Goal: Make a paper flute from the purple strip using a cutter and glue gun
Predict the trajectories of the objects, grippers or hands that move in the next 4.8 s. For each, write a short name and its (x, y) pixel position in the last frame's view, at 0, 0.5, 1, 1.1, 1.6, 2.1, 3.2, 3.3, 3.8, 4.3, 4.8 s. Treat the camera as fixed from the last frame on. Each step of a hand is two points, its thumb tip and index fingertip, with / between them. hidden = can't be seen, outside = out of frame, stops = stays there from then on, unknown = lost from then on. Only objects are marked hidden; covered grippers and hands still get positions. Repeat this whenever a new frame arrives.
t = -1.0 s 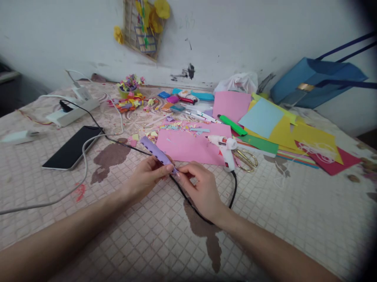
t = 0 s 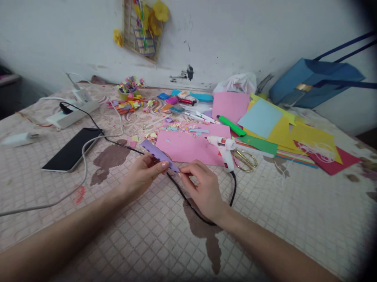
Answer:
purple paper strip: (161, 157) (162, 160) (167, 167) (170, 168) (168, 168) (169, 169) (172, 170) (175, 172) (173, 175) (178, 177) (175, 177)
left hand: (170, 164)/(170, 160) (170, 167)/(170, 159) (173, 173)/(172, 162) (172, 173)/(172, 164) (173, 174)/(170, 164) (172, 174)/(170, 163) (177, 177)/(171, 171) (178, 177)/(171, 172) (180, 185)/(174, 174) (178, 182)/(173, 174) (181, 188)/(174, 178)
right hand: (181, 174)/(179, 177) (181, 174)/(179, 177) (181, 176)/(176, 173) (180, 176)/(176, 169) (179, 178)/(172, 170) (179, 179)/(170, 169) (187, 174)/(183, 179) (186, 174)/(181, 176) (178, 187)/(180, 193) (200, 162)/(200, 171) (177, 190)/(180, 198)

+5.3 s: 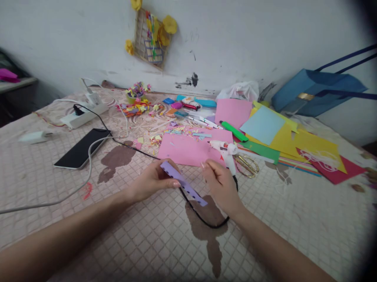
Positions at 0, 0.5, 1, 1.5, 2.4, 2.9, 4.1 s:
purple paper strip: (183, 183) (182, 178) (181, 172) (183, 180) (182, 180) (182, 177) (176, 172)
left hand: (182, 185)/(179, 177) (181, 185)/(182, 172) (177, 170)/(179, 164) (179, 174)/(181, 169) (180, 174)/(182, 169) (178, 169)/(177, 171) (174, 162)/(173, 169)
right hand: (202, 165)/(206, 179) (188, 175)/(190, 185) (188, 180)/(183, 176) (185, 177)/(185, 186) (186, 178)/(184, 184) (183, 179)/(184, 184) (186, 185)/(179, 182)

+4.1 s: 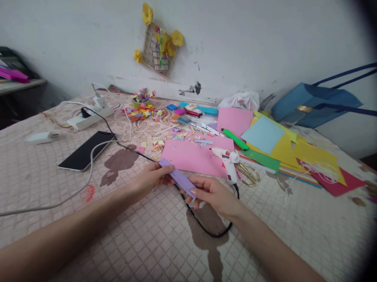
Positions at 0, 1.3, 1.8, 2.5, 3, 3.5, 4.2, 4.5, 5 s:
purple paper strip: (179, 178) (176, 172) (175, 169) (173, 164) (172, 164) (164, 163) (170, 170) (172, 171) (174, 170)
white marker with green and orange bands: (207, 128) (207, 128) (211, 136) (233, 193) (210, 198) (190, 186) (187, 186) (185, 182) (189, 185)
left hand: (177, 168)/(176, 174) (179, 169)/(179, 171) (177, 166)/(178, 169) (173, 161)/(179, 161) (175, 165)/(179, 162) (176, 167)/(178, 164) (184, 181)/(184, 176) (185, 183)/(187, 178) (187, 181)/(189, 179)
right hand: (189, 192)/(181, 188) (227, 139)/(227, 139) unknown

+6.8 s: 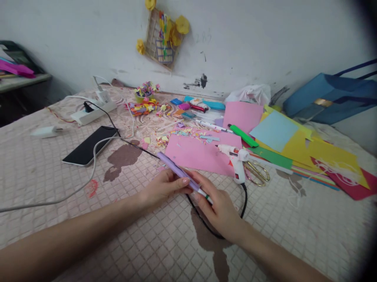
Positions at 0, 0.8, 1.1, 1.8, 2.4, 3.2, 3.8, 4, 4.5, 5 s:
purple paper strip: (179, 171) (177, 170) (181, 167) (180, 171) (187, 177) (182, 190) (186, 185) (186, 181) (186, 185) (189, 182)
white marker with green and orange bands: (190, 180) (187, 179) (190, 177) (190, 180) (196, 184) (192, 191) (194, 188) (196, 184) (194, 189) (197, 185)
left hand: (191, 180)/(194, 179) (192, 179)/(194, 181) (188, 173)/(189, 173) (192, 179)/(192, 182) (180, 161)/(182, 161) (186, 187)/(181, 193) (183, 186)/(186, 188) (181, 192)/(186, 179) (187, 189)/(187, 183) (186, 186)/(186, 182)
right hand: (196, 196)/(190, 172) (201, 193)/(188, 176) (200, 193)/(192, 174) (199, 191)/(189, 175) (205, 193)/(196, 178) (204, 198)/(194, 187) (208, 194)/(197, 182) (208, 193)/(199, 178) (203, 194)/(193, 181) (208, 190)/(200, 180)

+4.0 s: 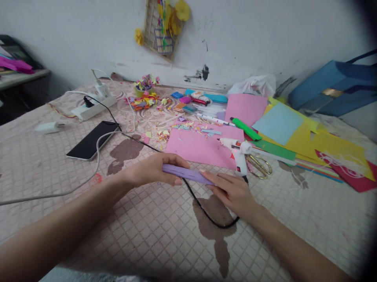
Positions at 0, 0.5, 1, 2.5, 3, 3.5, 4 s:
purple paper strip: (188, 174) (188, 177) (190, 175) (187, 173) (190, 173) (187, 175) (192, 157)
white marker with green and orange bands: (197, 177) (196, 181) (198, 178) (196, 176) (198, 176) (197, 178) (203, 165)
left hand: (183, 184)/(188, 172) (189, 181)/(189, 176) (187, 178)/(188, 175) (175, 154)/(175, 158) (189, 177)/(194, 171) (184, 169)/(184, 172) (177, 151)/(176, 143)
right hand: (209, 185)/(200, 171) (204, 186)/(194, 174) (210, 182)/(201, 173) (210, 181)/(202, 176) (210, 182)/(202, 176) (209, 183)/(201, 177) (219, 175)/(213, 168)

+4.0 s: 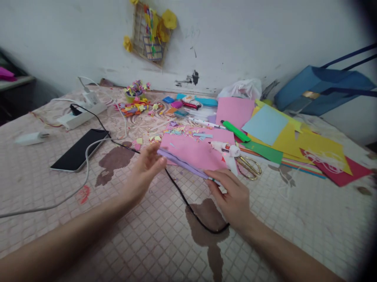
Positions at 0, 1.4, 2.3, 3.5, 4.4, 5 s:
purple paper strip: (182, 164) (168, 175) (170, 176) (172, 172) stops
white marker with green and orange bands: (193, 171) (180, 183) (181, 184) (184, 184) stops
left hand: (167, 159)/(166, 150) (185, 179)/(185, 183) (183, 177)/(187, 185) (178, 173)/(183, 179) (178, 170)/(181, 173) (173, 165)/(183, 170)
right hand: (209, 181)/(203, 174) (191, 195)/(185, 184) (189, 197)/(185, 180) (196, 197)/(191, 203) (196, 193)/(192, 204) (198, 192)/(195, 201)

